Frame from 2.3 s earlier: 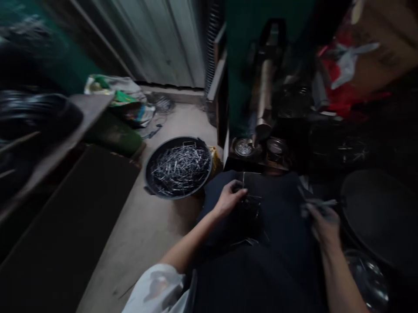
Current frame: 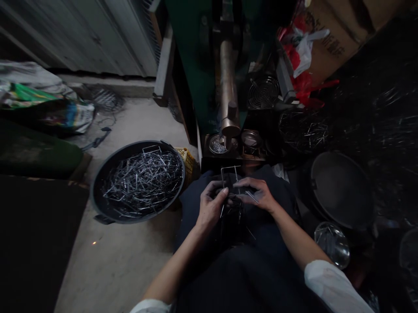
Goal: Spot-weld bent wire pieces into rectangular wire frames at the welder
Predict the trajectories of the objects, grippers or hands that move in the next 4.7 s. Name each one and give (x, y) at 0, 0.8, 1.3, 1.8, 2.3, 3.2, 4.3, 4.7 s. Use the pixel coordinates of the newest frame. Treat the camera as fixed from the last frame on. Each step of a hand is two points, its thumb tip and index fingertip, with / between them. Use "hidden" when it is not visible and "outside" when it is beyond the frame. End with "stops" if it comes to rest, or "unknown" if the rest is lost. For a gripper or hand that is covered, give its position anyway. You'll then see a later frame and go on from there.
bent wire frame: (229, 178) (223, 166) (222, 165) (221, 162) (218, 142) hidden hidden hidden
bent wire frame: hidden hidden hidden hidden hidden hidden (214, 201) (227, 185)
bunch of short straight wires: (250, 196) (244, 180) (244, 180) (243, 177) (247, 156) (274, 181) (276, 183) (251, 208)
left hand: (228, 190)/(225, 186) (222, 176)/(220, 173) (221, 174)/(219, 172) (221, 172)/(218, 169) (219, 147)/(215, 147) unknown
right hand: (238, 198)/(236, 187) (232, 184)/(230, 174) (232, 183)/(228, 173) (231, 181)/(229, 171) (232, 154)/(234, 155) (266, 187)/(269, 183) (267, 185)/(270, 186) (239, 208)/(234, 196)

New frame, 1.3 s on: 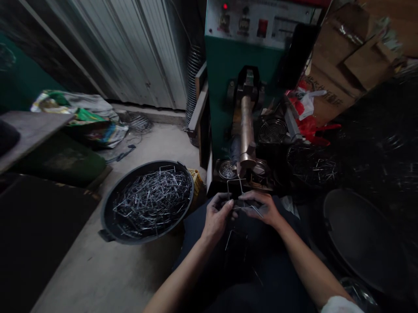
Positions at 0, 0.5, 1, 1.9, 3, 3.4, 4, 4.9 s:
bent wire frame: (235, 191) (234, 189) (233, 170) hidden hidden hidden hidden hidden
bent wire frame: hidden hidden hidden hidden (222, 229) (238, 212) (242, 201) (238, 196)
bunch of short straight wires: (255, 209) (255, 206) (259, 186) (285, 214) (287, 216) (262, 242) (262, 223) (257, 213)
left hand: (233, 201)/(231, 198) (234, 198)/(231, 195) (233, 175)/(230, 174) unknown
right hand: (243, 211)/(240, 200) (243, 209)/(241, 198) (245, 182)/(246, 183) (277, 220)/(279, 216) (278, 218)/(281, 219) (249, 239)/(245, 225) (250, 224)/(246, 211) (245, 217)/(242, 205)

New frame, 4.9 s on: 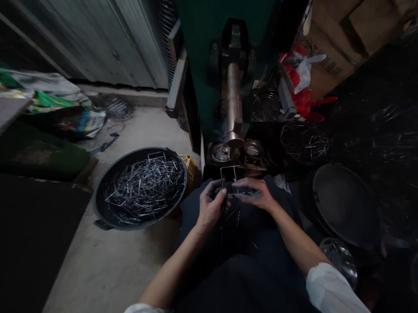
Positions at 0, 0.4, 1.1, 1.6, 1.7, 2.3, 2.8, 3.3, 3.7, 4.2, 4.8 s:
bent wire frame: (229, 178) (228, 175) (226, 172) (225, 171) (225, 171) (221, 148) (191, 167) hidden hidden hidden hidden
bent wire frame: hidden hidden hidden hidden hidden hidden hidden hidden (243, 202) (226, 189) (229, 182)
bunch of short straight wires: (248, 193) (248, 189) (247, 188) (246, 186) (246, 184) (249, 161) (269, 178) (281, 188) (282, 187) (254, 199) (250, 197)
left hand: (227, 189)/(225, 183) (227, 186)/(224, 180) (225, 183)/(222, 178) (224, 181)/(222, 176) (224, 180)/(222, 176) (221, 154)/(219, 151) (191, 168)/(187, 166) (246, 236)/(242, 236) (241, 209)/(239, 210) (224, 195)/(221, 198) (231, 188)/(227, 187)
right hand: (237, 197)/(234, 187) (237, 194)/(234, 184) (235, 193)/(232, 183) (235, 190)/(231, 180) (234, 190)/(231, 179) (236, 159)/(236, 161) (258, 177)/(257, 174) (273, 188)/(275, 185) (272, 190)/(279, 184) (245, 205)/(242, 193) (237, 199)/(232, 187)

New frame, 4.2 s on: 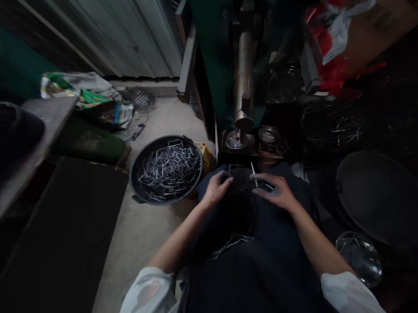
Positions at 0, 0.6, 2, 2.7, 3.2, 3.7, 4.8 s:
bent wire frame: (237, 174) (239, 166) (237, 158) (233, 138) (231, 132) hidden hidden
bunch of short straight wires: (265, 184) (261, 182) (258, 170) (260, 151) (259, 144) (292, 182) (283, 183)
left hand: (235, 179)/(232, 182) (240, 172)/(237, 171) (236, 163)/(234, 162) (234, 142)/(231, 142) (233, 136)/(229, 136) (179, 164)/(173, 160) (230, 202)/(227, 206)
right hand: (255, 190)/(252, 178) (247, 183)/(242, 171) (244, 175)/(240, 162) (246, 150)/(249, 151) (246, 144)/(248, 145) (283, 181)/(284, 176) (275, 191)/(279, 173)

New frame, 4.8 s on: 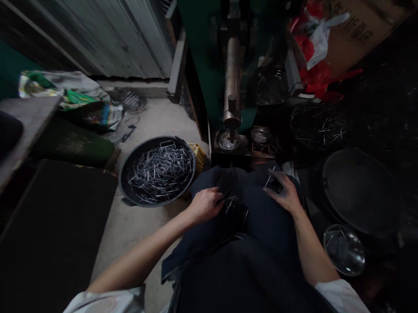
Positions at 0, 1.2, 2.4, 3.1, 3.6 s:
bent wire frame: (223, 201) (233, 166) (228, 159) stops
bunch of short straight wires: (273, 180) (250, 183) (247, 172) (247, 170) (246, 169)
left hand: (222, 200)/(219, 205) (230, 172)/(227, 174) (225, 168)/(224, 170) (224, 166)/(223, 169) (224, 163)/(223, 166)
right hand: (265, 188)/(269, 170) (238, 183)/(235, 169) (237, 175)/(231, 162) (237, 174)/(231, 160) (235, 171)/(229, 157)

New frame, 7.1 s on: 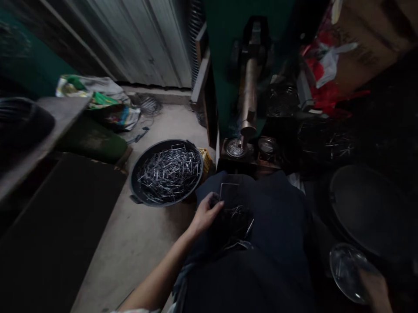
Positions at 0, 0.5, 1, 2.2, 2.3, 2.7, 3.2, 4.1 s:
bent wire frame: (228, 193) (244, 182) (242, 174) (239, 165) (239, 164) (238, 161) (238, 143) (187, 150)
bunch of short straight wires: hidden (264, 198) (260, 189) (254, 179) (255, 177) (254, 174) (259, 157) (290, 194)
left hand: (225, 201)/(221, 203) (240, 188)/(237, 186) (240, 182)/(239, 179) (237, 173)/(235, 170) (237, 171)/(236, 170) (237, 167)/(235, 166) (240, 149)/(235, 149) (188, 152)/(185, 154)

